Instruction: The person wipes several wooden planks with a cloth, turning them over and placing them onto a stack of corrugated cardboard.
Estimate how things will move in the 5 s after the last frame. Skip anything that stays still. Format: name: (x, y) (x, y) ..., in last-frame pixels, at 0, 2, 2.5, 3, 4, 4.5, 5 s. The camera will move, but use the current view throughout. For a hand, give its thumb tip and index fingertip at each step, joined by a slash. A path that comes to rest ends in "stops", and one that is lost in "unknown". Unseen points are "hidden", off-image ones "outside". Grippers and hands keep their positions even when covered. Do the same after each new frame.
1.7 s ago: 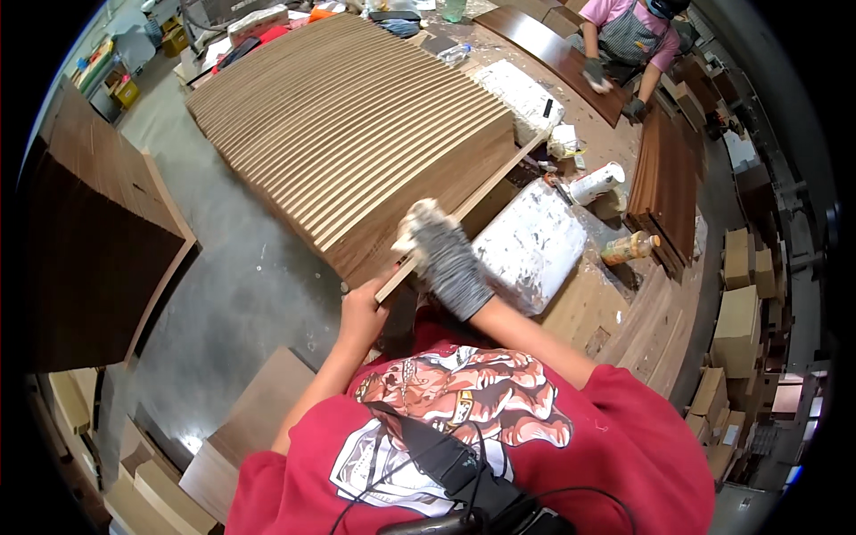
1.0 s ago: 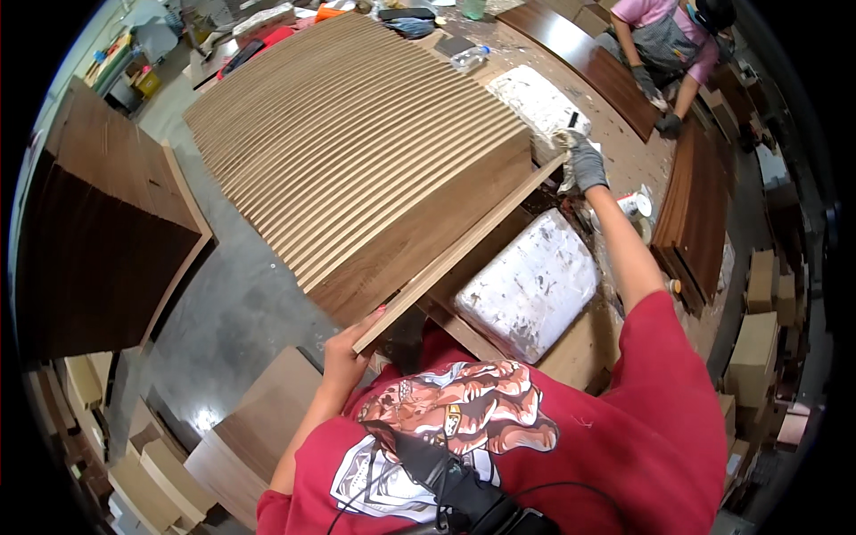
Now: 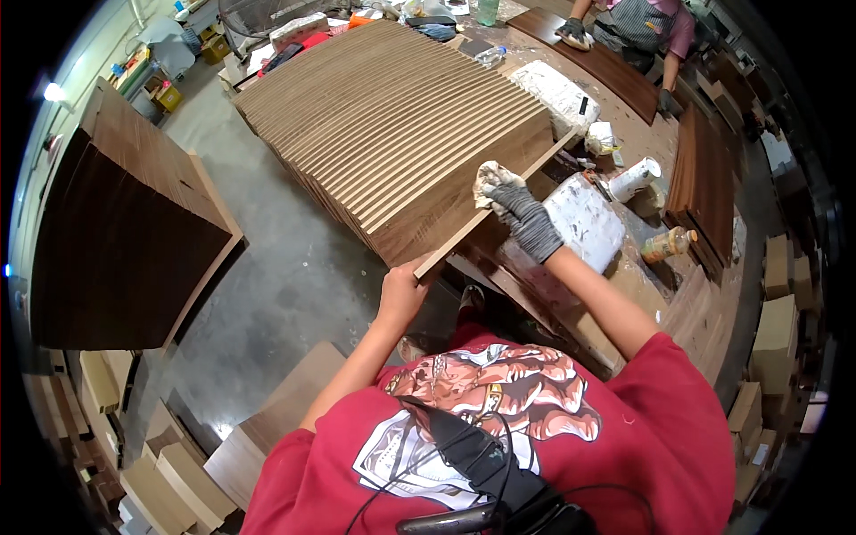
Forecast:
stained white cloth: (492, 181) (524, 131) (406, 222) (447, 259) (661, 242) (579, 276) (501, 316)
wood-grain plank: (484, 217) (496, 188) (506, 200) (521, 254) (551, 260) (568, 268) (588, 260)
left hand: (435, 271)/(438, 252) (417, 235)/(413, 225) (347, 248)/(356, 235) (377, 268)/(390, 258) (457, 314)/(468, 309) (442, 325)/(465, 309) (475, 314)/(506, 244)
right hand: (495, 190)/(485, 187) (538, 134)/(530, 125) (404, 257)/(400, 233) (450, 265)/(447, 259) (664, 244)/(667, 232) (582, 291)/(579, 280) (502, 334)/(496, 318)

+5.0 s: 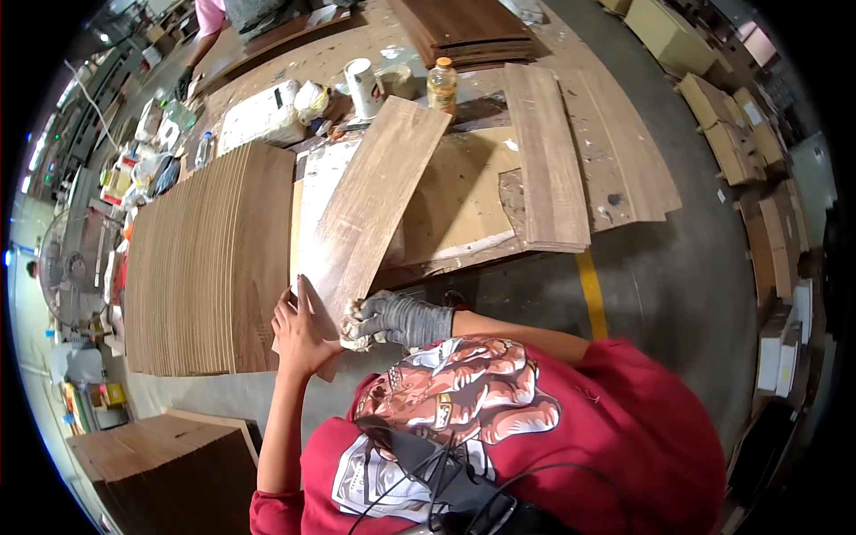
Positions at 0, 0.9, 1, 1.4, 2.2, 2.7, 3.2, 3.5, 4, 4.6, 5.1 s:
stained white cloth: (354, 325) (601, 258) (616, 258) (570, 236) (365, 216) (235, 325) (248, 235) (260, 161) (259, 176) (260, 230) (297, 224)
wood-grain plank: (368, 207) (531, 143) (532, 145) (546, 144) (534, 119) stops
wood-grain plank: (263, 254) (263, 254) (263, 254) (263, 254) (263, 254) (263, 254) (263, 254) (263, 254) (270, 280) (271, 269) (290, 260)
left hand: (344, 341)/(299, 279) (540, 206)/(510, 161) (551, 203)/(514, 160) (568, 214)/(516, 182) (261, 361)/(224, 356) (268, 369)/(230, 365) (263, 357)/(233, 347) (264, 356)/(235, 348) (272, 359)/(252, 343) (292, 364)/(274, 331) (329, 349)/(291, 317)
right hand: (371, 336)/(355, 330) (609, 265)/(609, 256) (622, 263)/(623, 254) (571, 223)/(565, 218) (358, 210)/(347, 194) (247, 330)/(242, 331) (252, 232)/(244, 230) (257, 158)/(253, 157) (257, 173)/(251, 170) (254, 225)/(254, 230) (292, 229)/(298, 222)

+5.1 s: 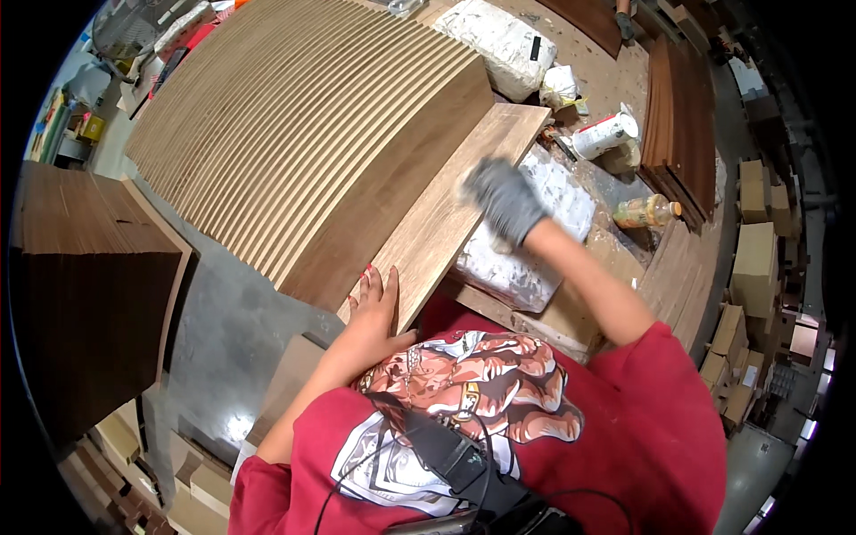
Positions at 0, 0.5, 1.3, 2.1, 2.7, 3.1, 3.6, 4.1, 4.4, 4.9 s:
stained white cloth: (468, 185) (448, 222) (512, 256) (668, 331) (686, 321) (592, 198) (380, 172) (496, 111) (485, 121) (457, 168)
wood-grain plank: (439, 217) (442, 212) (543, 217) (652, 310) stops
left hand: (409, 334)/(392, 269) (408, 325)/(394, 271) (427, 344)/(456, 304) (609, 390)/(613, 322) (506, 373)/(504, 351) (367, 359)/(367, 346) (250, 372)/(251, 362) (196, 273)/(199, 263) (143, 189)/(145, 178) (178, 71)/(188, 52)
right hand: (462, 186)/(466, 181) (449, 233)/(442, 224) (482, 266)/(534, 243) (661, 331)/(673, 321) (694, 318)/(697, 308) (588, 201)/(601, 177) (360, 179)/(396, 150) (485, 103)/(506, 90) (477, 113)/(496, 107) (444, 163)/(471, 158)

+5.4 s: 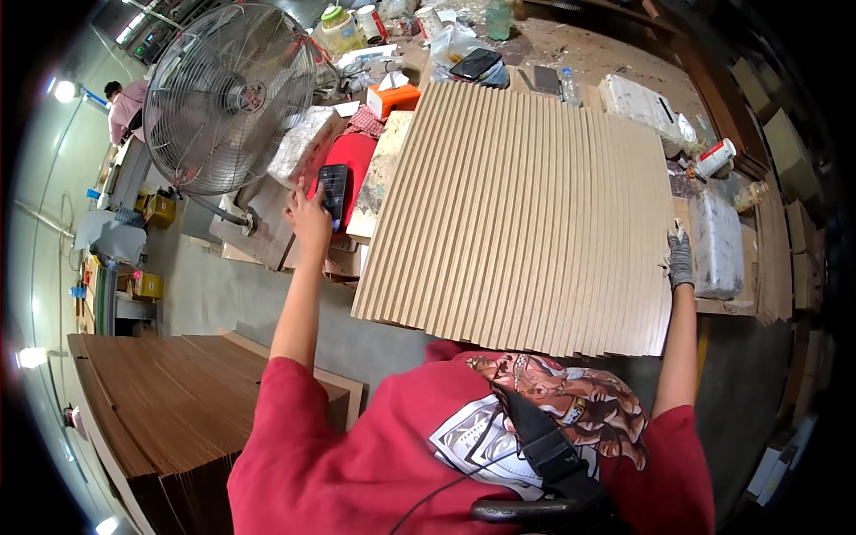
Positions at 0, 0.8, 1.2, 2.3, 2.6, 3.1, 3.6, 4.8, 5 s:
left hand: (319, 212)/(320, 188) (330, 197)/(339, 171) (326, 202)/(337, 173) (326, 200)/(337, 169) (307, 197)/(299, 188) (319, 222)/(309, 217) (306, 215)/(309, 214) (323, 221)/(315, 214) (321, 221)/(315, 214)

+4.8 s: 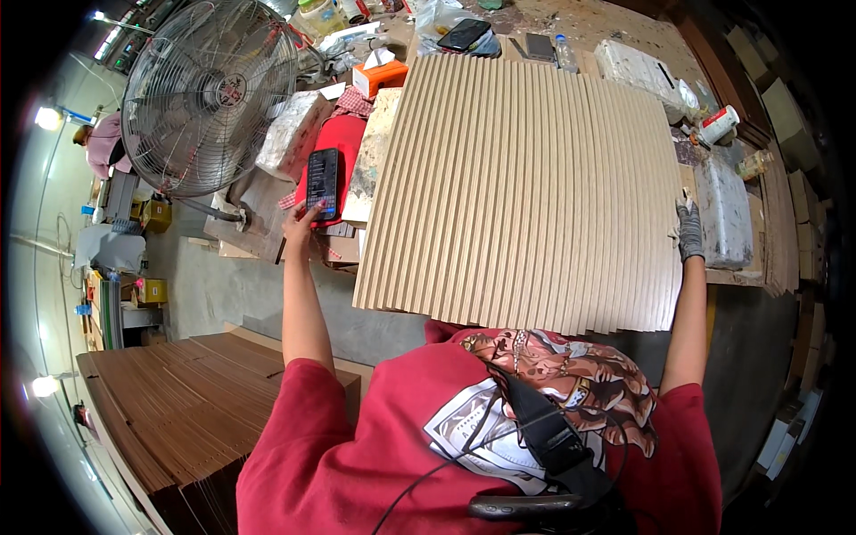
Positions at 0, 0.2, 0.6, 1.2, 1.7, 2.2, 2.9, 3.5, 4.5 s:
stained white cloth: (686, 202) (686, 201) (687, 202) (684, 198) (685, 199) (686, 201) (684, 201) (686, 202) (684, 231)
left hand: (318, 207)/(310, 201) (315, 207)/(310, 200) (316, 203)/(311, 200) (312, 204)/(306, 202) (311, 208)/(308, 199) (316, 210)/(310, 198) (304, 190)/(300, 172) (315, 181)/(308, 166) (318, 206)/(301, 191)
right hand: (676, 202)/(681, 196) (676, 200)/(680, 193) (678, 201)/(682, 196) (676, 198)/(682, 193) (676, 200)/(683, 193) (677, 202)/(682, 195) (676, 200)/(681, 194) (677, 200)/(680, 194) (678, 233)/(681, 228)

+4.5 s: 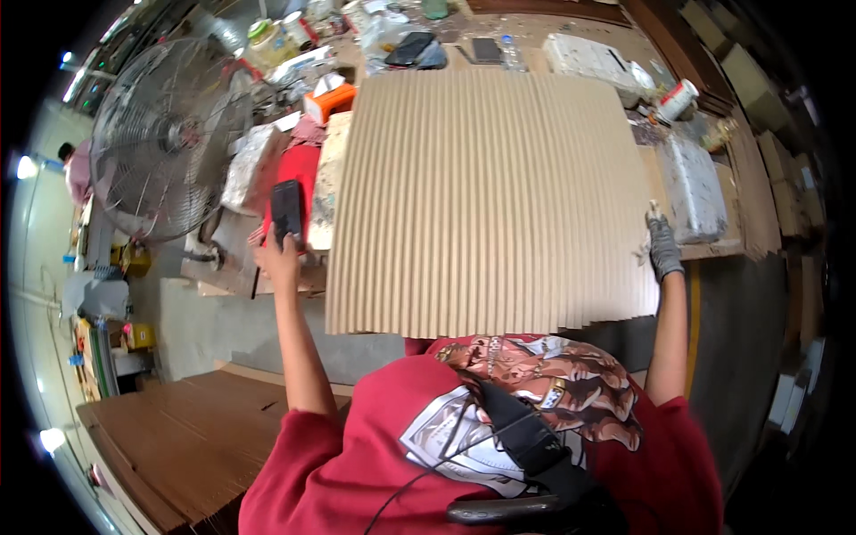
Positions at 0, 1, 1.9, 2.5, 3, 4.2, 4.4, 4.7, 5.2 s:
stained white cloth: (654, 214) (645, 249) (639, 187) (640, 170) (651, 211) (656, 214) (650, 214) (639, 220) (645, 238)
left hand: (287, 236)/(270, 223) (377, 239)/(341, 221) (379, 236)/(343, 221) (382, 234)/(344, 217) (374, 240)/(337, 221) (288, 208)/(272, 195) (285, 216)/(268, 201) (323, 212)/(309, 188) (652, 290)/(652, 246)
right hand: (648, 217)/(651, 211) (640, 243)/(641, 225) (639, 189)/(641, 177) (639, 171)/(639, 171) (651, 207)/(649, 206) (656, 210)/(655, 207) (651, 211)/(650, 208) (641, 217)/(640, 204) (647, 245)/(646, 226)

